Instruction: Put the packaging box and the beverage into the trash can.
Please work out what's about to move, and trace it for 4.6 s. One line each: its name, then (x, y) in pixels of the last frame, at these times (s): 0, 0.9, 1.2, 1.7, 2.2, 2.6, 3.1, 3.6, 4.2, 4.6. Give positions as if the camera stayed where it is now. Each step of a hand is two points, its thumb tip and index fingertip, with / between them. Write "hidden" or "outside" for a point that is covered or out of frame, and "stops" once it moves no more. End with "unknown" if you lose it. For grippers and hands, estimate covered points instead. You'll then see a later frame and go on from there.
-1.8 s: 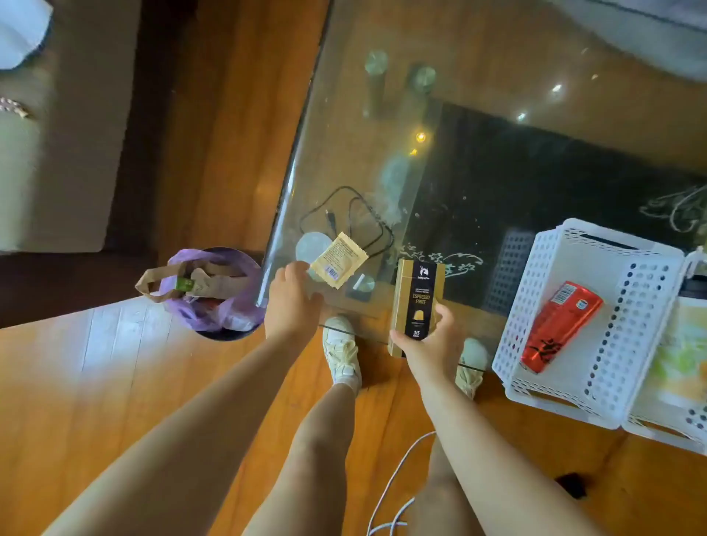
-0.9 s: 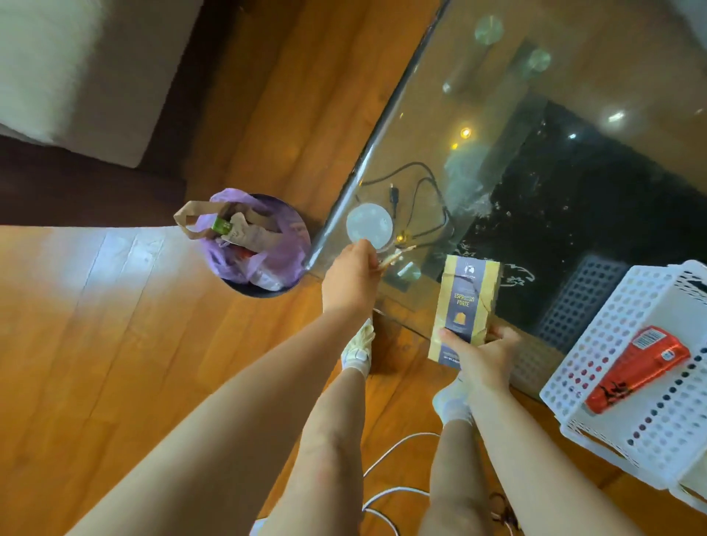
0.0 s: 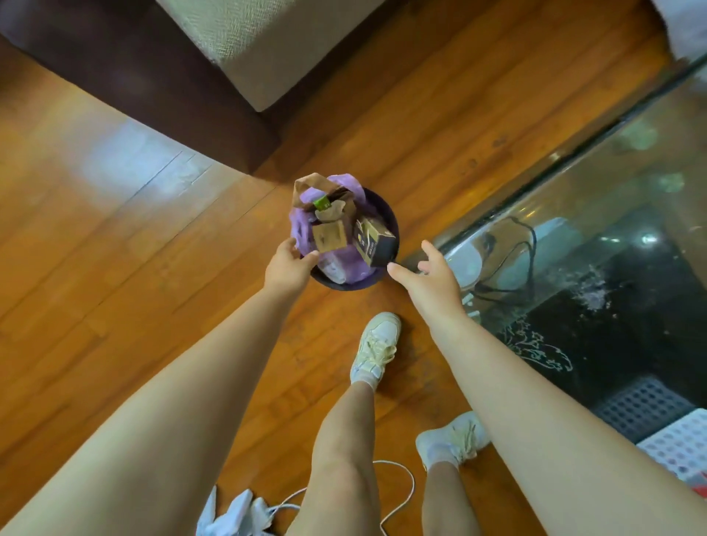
red cola can: (698, 486) (698, 486) (698, 486) (651, 499) (686, 527) outside (438, 442) (300, 317) (319, 253) (322, 242)
paper cup with black lid and straw: outside outside outside outside outside outside (591, 482) (381, 247) (351, 199) (350, 201)
left hand: (316, 250)/(292, 237) (693, 496)/outside outside (698, 515)/(680, 449) outside/(705, 480) outside (435, 397)/(450, 416) (292, 285)/(302, 285) (318, 240)/(330, 245) (312, 232)/(322, 237)
right hand: (388, 260)/(421, 235) outside outside outside outside outside (557, 495)/(650, 421) (354, 283)/(411, 205) (332, 223)/(369, 177) (332, 222)/(373, 182)

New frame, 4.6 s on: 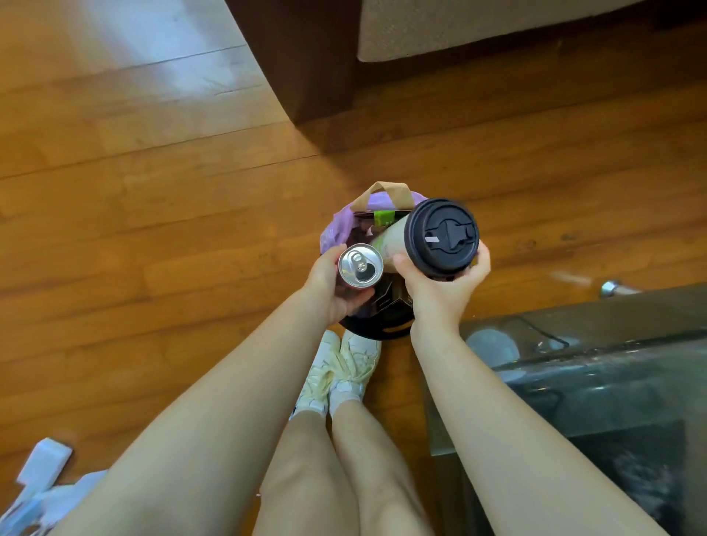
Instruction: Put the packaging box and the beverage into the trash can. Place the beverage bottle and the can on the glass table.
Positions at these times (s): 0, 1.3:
red cola can: (360, 267) outside
paper cup with black lid and straw: (428, 242) outside
right hand: (393, 258)/(468, 235) outside

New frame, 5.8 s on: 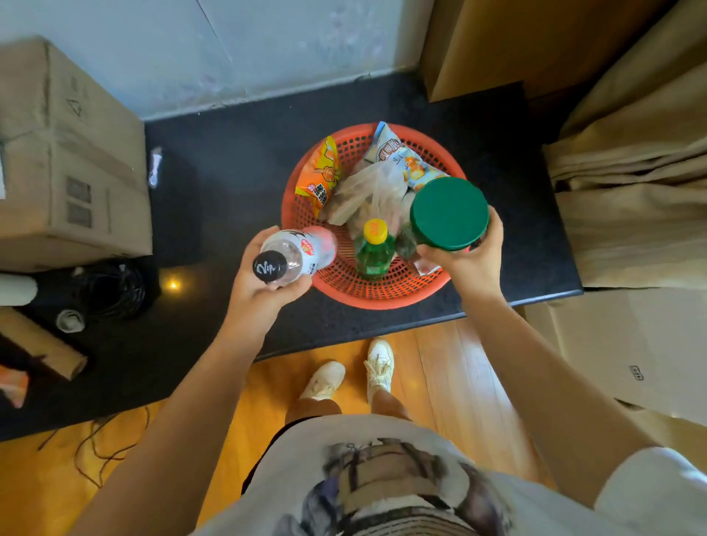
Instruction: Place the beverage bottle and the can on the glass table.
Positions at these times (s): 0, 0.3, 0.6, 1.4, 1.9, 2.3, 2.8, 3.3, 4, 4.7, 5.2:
pink and white bottle with black cap: (294, 254) (246, 295) (260, 379) outside outside outside outside outside outside outside outside
clear jar with green lid: (444, 221) (489, 301) (457, 486) outside outside outside outside outside outside outside outside
left hand: (304, 278)/(282, 229) (228, 288)/(227, 273) (254, 334)/(283, 347) outside outside outside outside unknown
right hand: (417, 252)/(471, 204) (457, 320)/(540, 293) (447, 499)/(518, 482) outside outside outside outside outside outside outside outside

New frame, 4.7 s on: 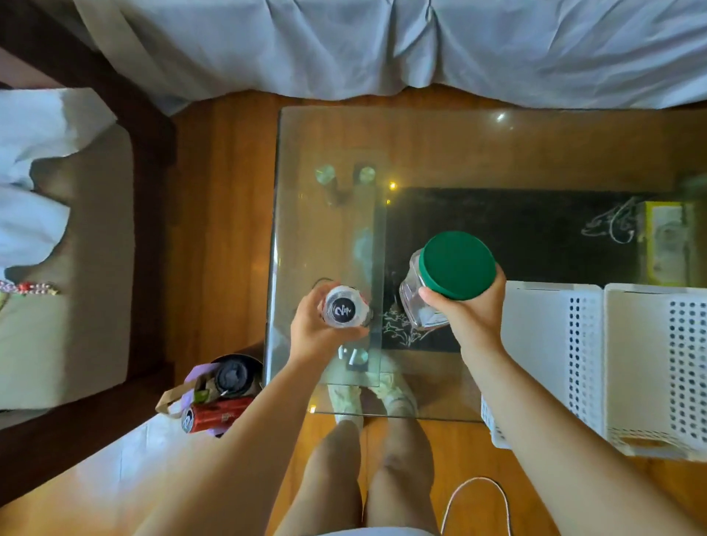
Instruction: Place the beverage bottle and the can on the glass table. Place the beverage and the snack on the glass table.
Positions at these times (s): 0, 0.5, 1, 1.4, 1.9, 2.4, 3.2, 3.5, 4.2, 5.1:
left hand: (368, 334)/(347, 295) (363, 339)/(343, 301) (302, 412)/(300, 397) outside outside outside outside outside outside outside
right hand: (420, 289)/(474, 254) (425, 307)/(478, 274) (447, 369)/(453, 350) (314, 472)/(316, 482) outside outside outside outside outside outside

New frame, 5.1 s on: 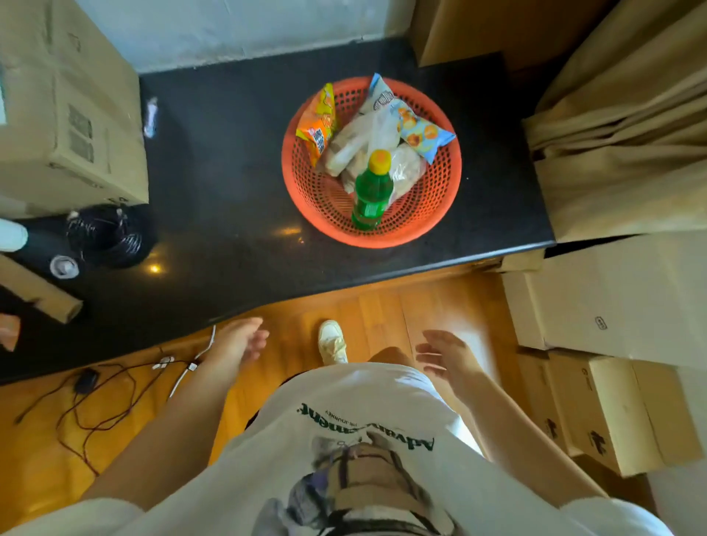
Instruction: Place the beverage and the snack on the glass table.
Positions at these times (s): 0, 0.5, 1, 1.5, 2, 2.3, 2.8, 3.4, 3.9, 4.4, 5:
green soda bottle with yellow cap: (373, 191) (373, 191) (371, 196) (366, 173) (355, 212) (388, 326) outside outside outside outside hidden
light blue snack bag: (408, 119) (408, 119) (391, 130) (442, 164) (465, 322) (454, 479) outside outside outside outside outside
left hand: (259, 320)/(264, 325) (377, 221)/(355, 181) (393, 218)/(372, 180) (391, 196)/(372, 161) (370, 230)/(370, 210) (403, 351)/(405, 317) outside outside unknown
right hand: (427, 337)/(422, 336) (443, 185)/(440, 174) (395, 131)/(406, 113) (431, 152)/(440, 138) (457, 312)/(473, 293) (467, 483)/(482, 465) outside outside outside outside outside

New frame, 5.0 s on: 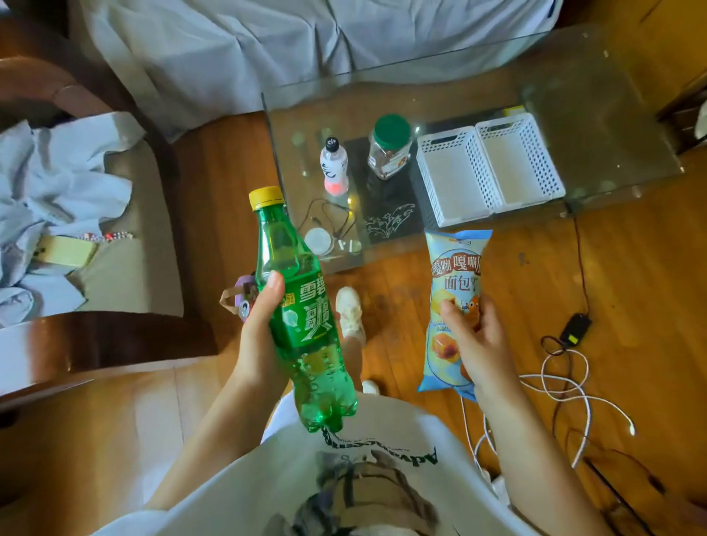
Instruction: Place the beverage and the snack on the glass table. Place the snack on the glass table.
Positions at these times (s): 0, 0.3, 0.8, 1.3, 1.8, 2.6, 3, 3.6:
green soda bottle with yellow cap: (302, 312) (310, 165) (348, 167) (312, 182) (314, 186) (311, 187) (311, 187) hidden
light blue snack bag: (454, 312) (437, 195) (391, 179) (367, 178) (367, 186) (356, 183) (356, 183) hidden
left hand: (283, 276)/(324, 281) (321, 149)/(317, 153) (362, 187)/(343, 159) (330, 192)/(303, 174) (331, 198)/(305, 176) (320, 298)/(322, 294) (376, 474)/(380, 466) outside
right hand: (442, 302)/(451, 290) (426, 188)/(434, 182) (378, 181)/(387, 174) (357, 177)/(364, 173) (370, 195)/(376, 186) (378, 220)/(375, 224) (310, 326)/(313, 331) (261, 497)/(267, 490)

